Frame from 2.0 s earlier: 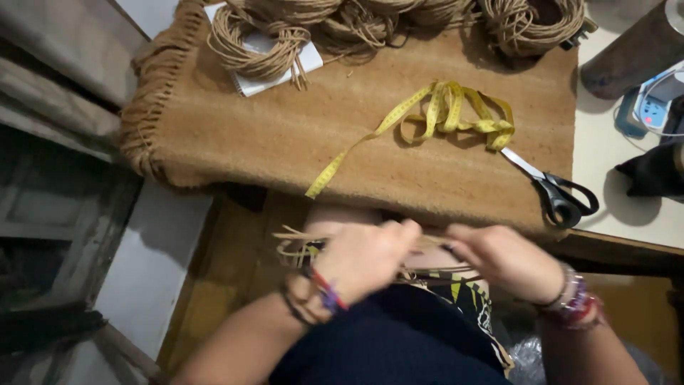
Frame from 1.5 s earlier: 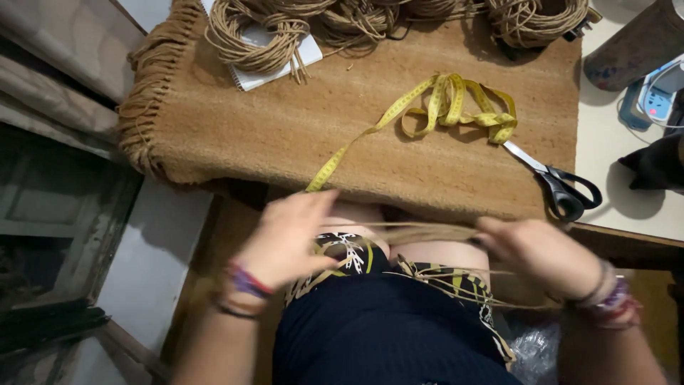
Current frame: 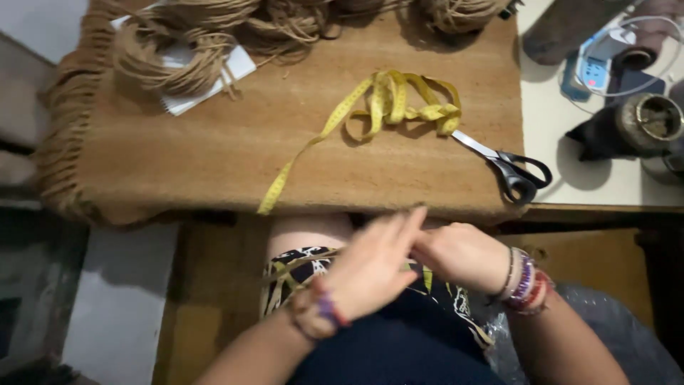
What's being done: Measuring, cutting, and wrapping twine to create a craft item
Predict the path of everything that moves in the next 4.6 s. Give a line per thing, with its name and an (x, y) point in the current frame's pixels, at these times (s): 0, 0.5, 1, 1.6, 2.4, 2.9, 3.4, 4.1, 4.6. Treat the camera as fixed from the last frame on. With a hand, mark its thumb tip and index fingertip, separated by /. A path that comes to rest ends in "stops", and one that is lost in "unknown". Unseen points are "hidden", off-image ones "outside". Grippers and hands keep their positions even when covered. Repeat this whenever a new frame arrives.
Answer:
black-handled scissors: (504, 168) (500, 168) (498, 217) (391, 224) (407, 177) (374, 136) (377, 143) stops
length of tan twine: (411, 251) (439, 203) (373, 162) (357, 205) (333, 205) (326, 207) (311, 201) (230, 238) (160, 236)
left hand: (414, 274)/(422, 206) (419, 215)/(423, 205) (340, 178)/(348, 181) (341, 227)/(338, 225) (328, 226)/(329, 248) (320, 226)/(318, 248) (303, 209)/(320, 221) (232, 254)/(236, 245) (102, 256)/(119, 241)
right hand: (417, 253)/(409, 229) (512, 194)/(514, 158) (484, 243)/(486, 215) (389, 257)/(374, 230) (413, 216)/(413, 168) (396, 163)/(379, 121) (366, 200)/(358, 203) (241, 239)/(238, 234) (287, 225)/(269, 232)

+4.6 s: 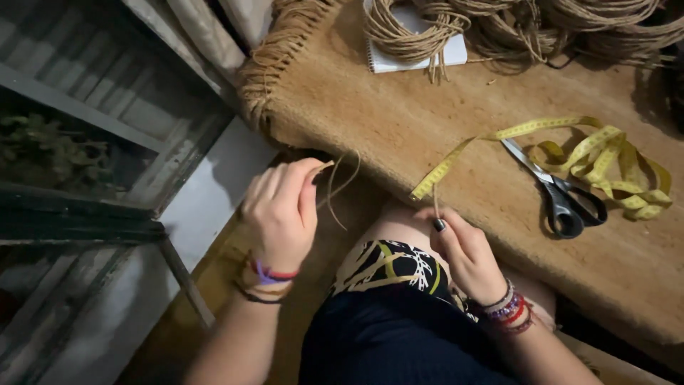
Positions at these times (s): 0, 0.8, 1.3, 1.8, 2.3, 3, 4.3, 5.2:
length of tan twine: (344, 176) (414, 223) (432, 223) (494, 270) (537, 283) (539, 283) (537, 315) (541, 287)
left hand: (315, 174)/(325, 166) (433, 227)/(462, 220) (437, 195)/(479, 209) (437, 269)/(414, 283) (480, 265)/(488, 262) (502, 278)/(502, 279) (546, 344)/(563, 292) (490, 280)/(491, 280)
right hand: (443, 224)/(418, 220) (427, 242)/(426, 239) (451, 255)/(433, 275) (554, 299)/(549, 319) (599, 326)/(584, 316) (567, 306)/(559, 302) (539, 325)/(536, 317) (597, 327)/(589, 317)

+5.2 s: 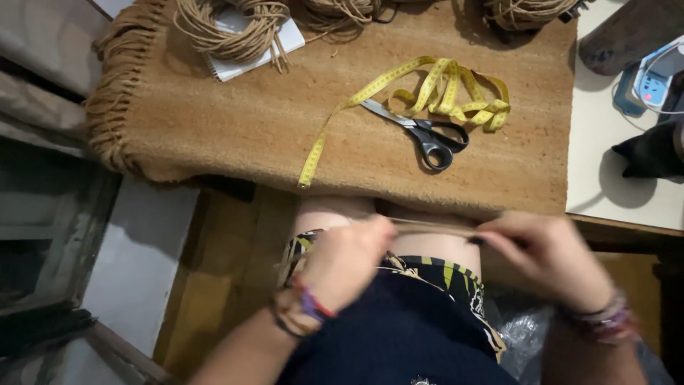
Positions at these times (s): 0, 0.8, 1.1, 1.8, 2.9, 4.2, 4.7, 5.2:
length of tan twine: (430, 227) (440, 240) (413, 213) (430, 215) (395, 224) (434, 247) (408, 199) (423, 214)
left hand: (385, 239)/(388, 239) (418, 245)/(412, 251) (319, 222)/(313, 223) (391, 230)/(386, 231) (343, 224)/(351, 227) (438, 272)/(434, 209) (290, 201)/(283, 211) (361, 218)/(359, 218)
right hand: (483, 243)/(477, 237) (468, 250)/(464, 245) (508, 232)/(502, 230) (482, 200)/(462, 200) (441, 232)/(426, 228) (441, 253)/(441, 252) (533, 227)/(529, 222) (492, 229)/(483, 231)

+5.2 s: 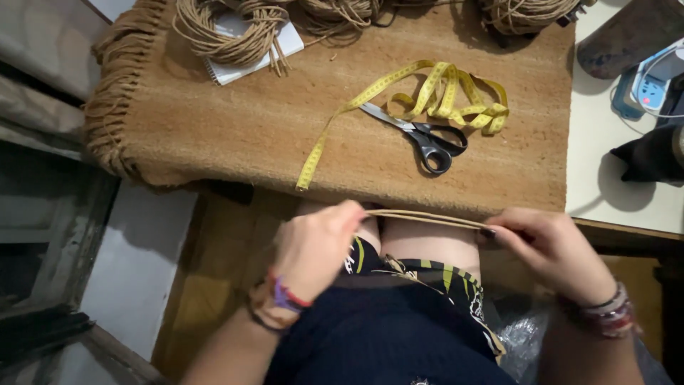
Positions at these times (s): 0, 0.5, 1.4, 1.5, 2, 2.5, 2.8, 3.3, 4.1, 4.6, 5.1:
length of tan twine: (422, 217) (395, 209) (404, 206) (423, 236) (415, 209) (428, 219) (419, 221) (415, 223) (388, 213) (384, 212) (387, 221)
left hand: (360, 221)/(358, 221) (289, 204)/(284, 211) (296, 213)/(295, 216) (353, 247)/(362, 193) (313, 216)/(309, 221) (366, 226)/(352, 234) (364, 248)/(347, 196) (370, 232)/(363, 237) (332, 218)/(331, 222) (333, 212)/(330, 220) (360, 224)/(357, 230)
right hand: (491, 233)/(483, 235) (506, 232)/(500, 232) (520, 235)/(515, 233) (484, 247)/(479, 241) (525, 227)/(523, 224) (500, 227)/(494, 228) (486, 234)/(480, 232) (492, 202)/(482, 190) (447, 215)/(438, 217) (454, 225)/(427, 209) (411, 233)/(398, 227)

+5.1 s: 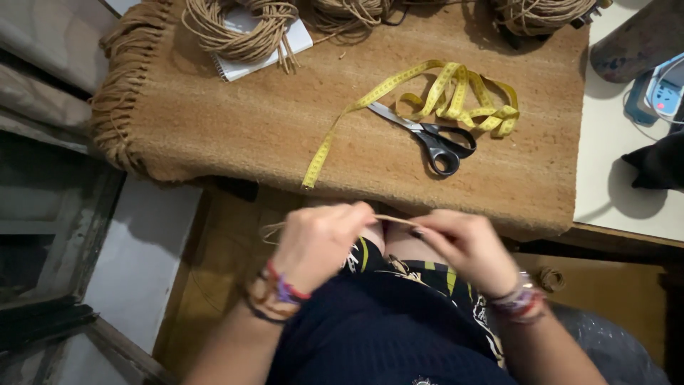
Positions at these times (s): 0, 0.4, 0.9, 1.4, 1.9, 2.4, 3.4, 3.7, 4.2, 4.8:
black-handled scissors: (429, 136) (429, 136) (429, 136) (429, 136) (429, 136) (429, 136) (429, 136) (425, 136) (432, 230) (396, 234)
length of tan twine: (393, 219) (391, 211) (425, 243) (398, 199) (436, 215) (437, 241) (428, 209) (400, 184) (367, 179) (379, 214)
left hand: (367, 222)/(363, 228) (296, 202)/(300, 207) (423, 272)/(427, 211) (290, 197)/(285, 209) (376, 215)/(376, 218) (432, 267)/(425, 202) (410, 222)/(414, 223) (362, 203)/(367, 214) (328, 197)/(331, 216) (360, 223)/(359, 250)
right hand: (417, 232)/(404, 225) (483, 233)/(478, 229) (432, 249)/(438, 254) (506, 229)/(501, 225) (494, 230)/(494, 235) (450, 248)/(448, 246) (436, 187)/(446, 185) (451, 171)/(455, 125) (455, 286)/(427, 247) (411, 279)/(381, 235)

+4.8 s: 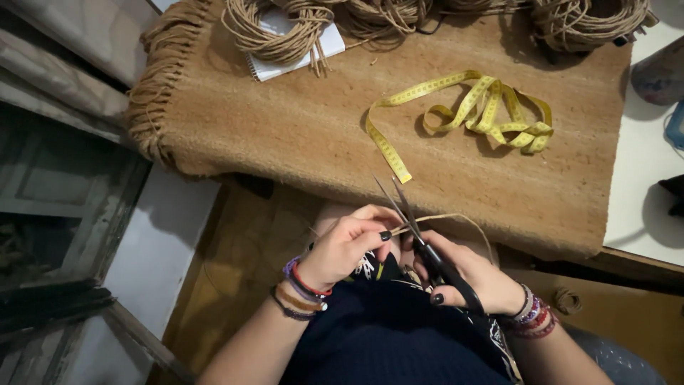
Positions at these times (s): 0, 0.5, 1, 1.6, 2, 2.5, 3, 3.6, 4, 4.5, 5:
black-handled scissors: (425, 250) (434, 260) (471, 170) stops
length of tan twine: (404, 227) (408, 238) (412, 221) (416, 208) (421, 202) (416, 208) (448, 260) (422, 233) (447, 248) (449, 249) (429, 216)
left hand: (384, 234)/(382, 260) (391, 251)/(382, 272) (394, 235)/(393, 257) (392, 197)/(408, 191) (420, 207)/(439, 202) (400, 186)/(413, 187) (452, 271)/(443, 245) (324, 241)/(320, 224) (417, 252)/(410, 253) (389, 280)/(392, 216) (299, 196)/(292, 212)
right hand: (436, 296)/(404, 247) (443, 296)/(407, 273) (478, 210)/(485, 160) (442, 234)/(434, 241) (432, 235)/(428, 233) (439, 234)/(435, 256) (445, 262)/(441, 260) (531, 259)/(534, 263) (477, 258)/(475, 262) (500, 291)/(519, 275) (569, 255)/(570, 256)

